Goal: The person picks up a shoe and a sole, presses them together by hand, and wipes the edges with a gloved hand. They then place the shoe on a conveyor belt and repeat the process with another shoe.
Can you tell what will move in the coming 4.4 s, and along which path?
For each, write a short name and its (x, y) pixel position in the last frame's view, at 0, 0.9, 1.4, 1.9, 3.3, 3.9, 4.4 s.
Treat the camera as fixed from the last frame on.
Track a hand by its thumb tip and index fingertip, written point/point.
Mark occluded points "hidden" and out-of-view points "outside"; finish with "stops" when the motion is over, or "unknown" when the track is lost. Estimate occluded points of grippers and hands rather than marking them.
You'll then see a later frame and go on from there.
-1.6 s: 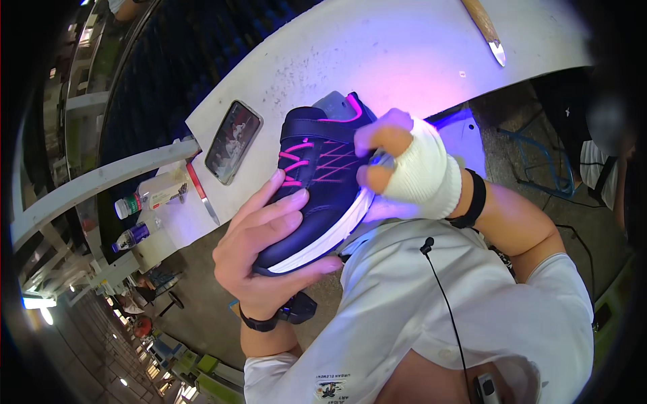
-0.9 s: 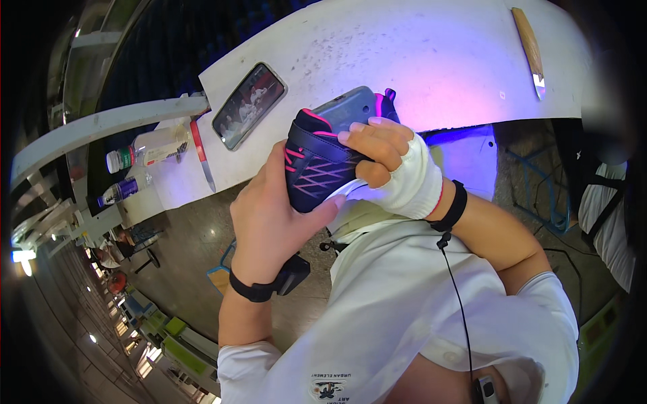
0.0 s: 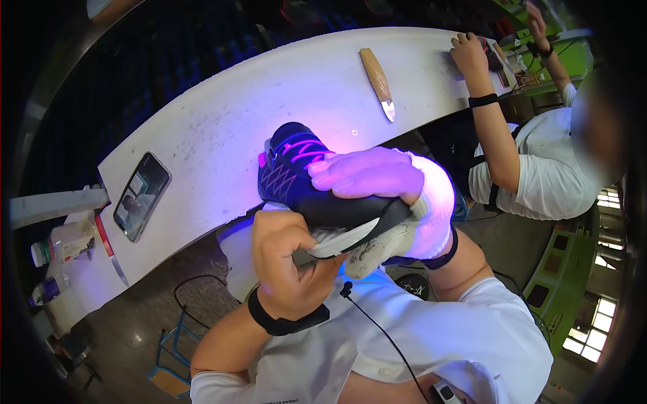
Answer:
black and pink sneaker with white sole: (313, 187) (343, 164) (302, 141) (242, 138) (258, 224) hidden hidden
left hand: (342, 242)/(308, 236) (310, 202)/(296, 147) (316, 200)/(274, 104) (278, 154)/(234, 123) (273, 278)/(220, 228) (249, 262)/(178, 224) (216, 258)/(168, 231)
right hand: (346, 274)/(338, 191) (399, 161)/(389, 149) (323, 122)/(301, 76) (242, 50)/(214, 66) (297, 230)/(295, 169) unknown

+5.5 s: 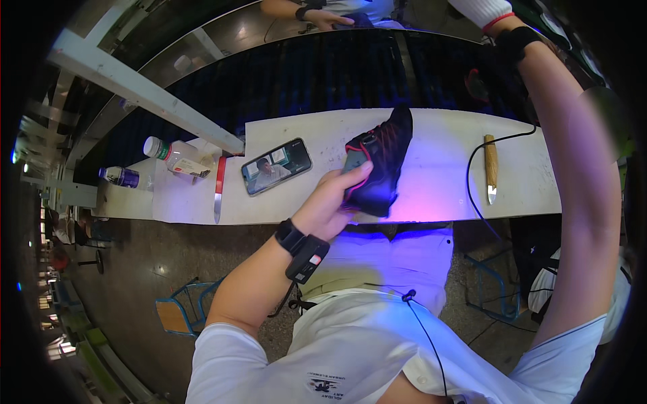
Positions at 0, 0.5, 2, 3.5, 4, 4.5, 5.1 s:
black and pink shoe upper on a last: (379, 162) (400, 138) (475, 244) (358, 218) (375, 210) (427, 217) (472, 207)
white and black shoe sole: hidden (522, 167) (417, 278) (338, 259) (379, 264) (441, 265) (448, 234)
left hand: (366, 161)/(378, 161) (402, 148)/(383, 136) (403, 295)/(393, 242) (319, 280)/(307, 211) (338, 270)/(354, 203) (414, 268)/(414, 243) (416, 233)/(416, 214)
right hand: outside (546, 194)/(568, 165) (399, 288)/(431, 268) (360, 244)/(372, 237) (380, 246)/(409, 225) (441, 296)/(467, 232) (451, 249)/(466, 218)

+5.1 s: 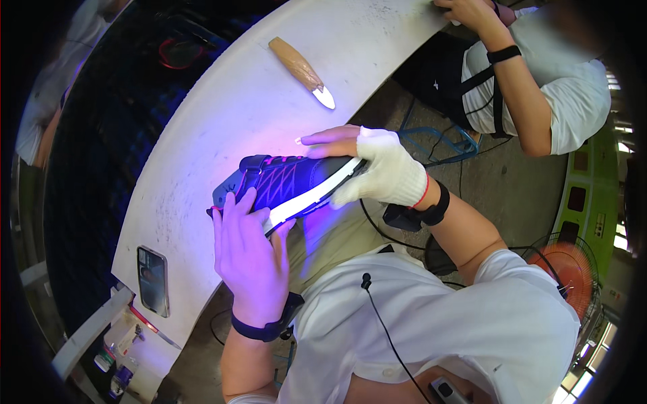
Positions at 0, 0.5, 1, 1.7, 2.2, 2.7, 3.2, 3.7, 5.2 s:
black and pink shoe upper on a last: (283, 182) (258, 176) (199, 255) (157, 224) (292, 216) (236, 272) (235, 271) (235, 271) (226, 250)
white and black shoe sole: (313, 197) (279, 201) (210, 218) (179, 191) (301, 164) (278, 288) (268, 267) (266, 279) (250, 264)
left hand: (286, 223)/(262, 214) (257, 245)/(215, 201) (260, 278)/(168, 218) (210, 225)/(160, 201) (317, 249)/(244, 182) (306, 371)/(196, 282) (250, 315)/(207, 303) (288, 318)/(196, 301) (249, 287)/(199, 273)
right hand: (335, 202)/(319, 155) (323, 147)/(316, 132) (196, 237)/(160, 212) (117, 198)/(115, 195) (293, 181)/(222, 147) (294, 277)/(255, 185) (290, 256)/(249, 194) (287, 252)/(247, 193) (278, 244)/(242, 197)

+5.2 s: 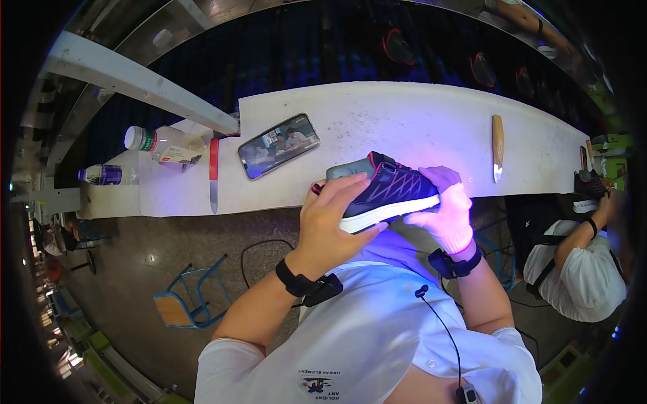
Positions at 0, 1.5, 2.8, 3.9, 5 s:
black and pink shoe upper on a last: (398, 46) (398, 46) (398, 46) (417, 146) (503, 190)
white and black shoe sole: hidden hidden hidden (536, 47) (482, 224)
left hand: (376, 225)/(367, 181) (330, 216)/(296, 167) (312, 83)/(295, 61) (374, 170)/(377, 133) (426, 216)/(429, 205)

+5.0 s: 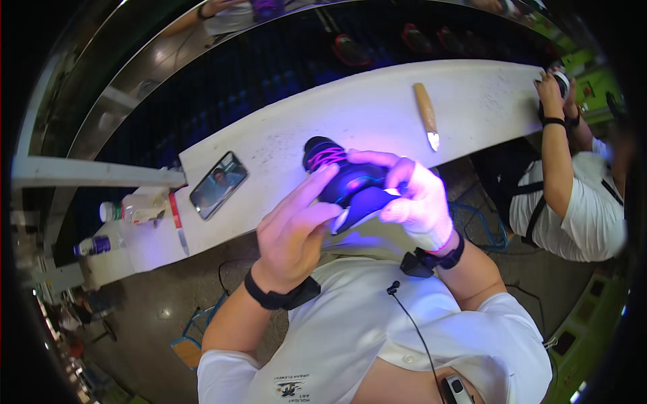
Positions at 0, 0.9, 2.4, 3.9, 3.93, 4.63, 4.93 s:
black and pink shoe upper on a last: (339, 177) (367, 186) (287, 207) (419, 160) (424, 160) (339, 168) (329, 158)
white and black shoe sole: (364, 209) (363, 235) (301, 233) (419, 192) (423, 191) (380, 161) (365, 151)
left hand: (337, 213)/(328, 203) (352, 266)/(337, 213) (295, 250)/(256, 205) (386, 208)/(378, 188) (384, 207)/(378, 186) (354, 202)/(351, 125) (346, 199)/(330, 133)
right hand: (380, 217)/(393, 194) (347, 258)/(368, 226) (309, 226)/(314, 220) (430, 209)/(436, 180) (432, 208)/(436, 179) (412, 166)/(387, 114) (361, 131)/(347, 120)

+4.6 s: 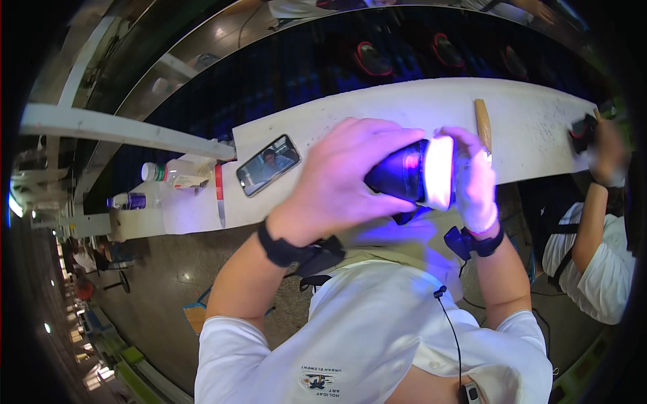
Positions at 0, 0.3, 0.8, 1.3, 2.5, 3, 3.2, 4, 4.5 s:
black and pink shoe upper on a last: (399, 172) (392, 158) (384, 128) (475, 198) (385, 200) (383, 212) (392, 211) (389, 186) (389, 210)
white and black shoe sole: (439, 173) (428, 159) (410, 130) (491, 189) (394, 223) (393, 241) (400, 239) (394, 280) (397, 268)
wooden-handled knife: (483, 126) (483, 126) (483, 126) (483, 126) (483, 121) (451, 151) (450, 158) (459, 208) (437, 188)
left hand: (403, 208)/(414, 131) (395, 203)/(390, 134) (404, 155)/(378, 119) (454, 232)/(455, 177) (373, 252)/(352, 197) (384, 260)/(380, 206) (389, 256)/(386, 205) (401, 267)/(406, 226) (406, 266)/(407, 216)
right hand: (466, 184)/(448, 126) (423, 138)/(410, 125) (392, 91)/(378, 92) (512, 195)/(474, 146) (479, 122)/(491, 115) (484, 125)/(451, 123) (475, 117)/(451, 133) (494, 148)/(445, 173) (478, 131)/(439, 131)

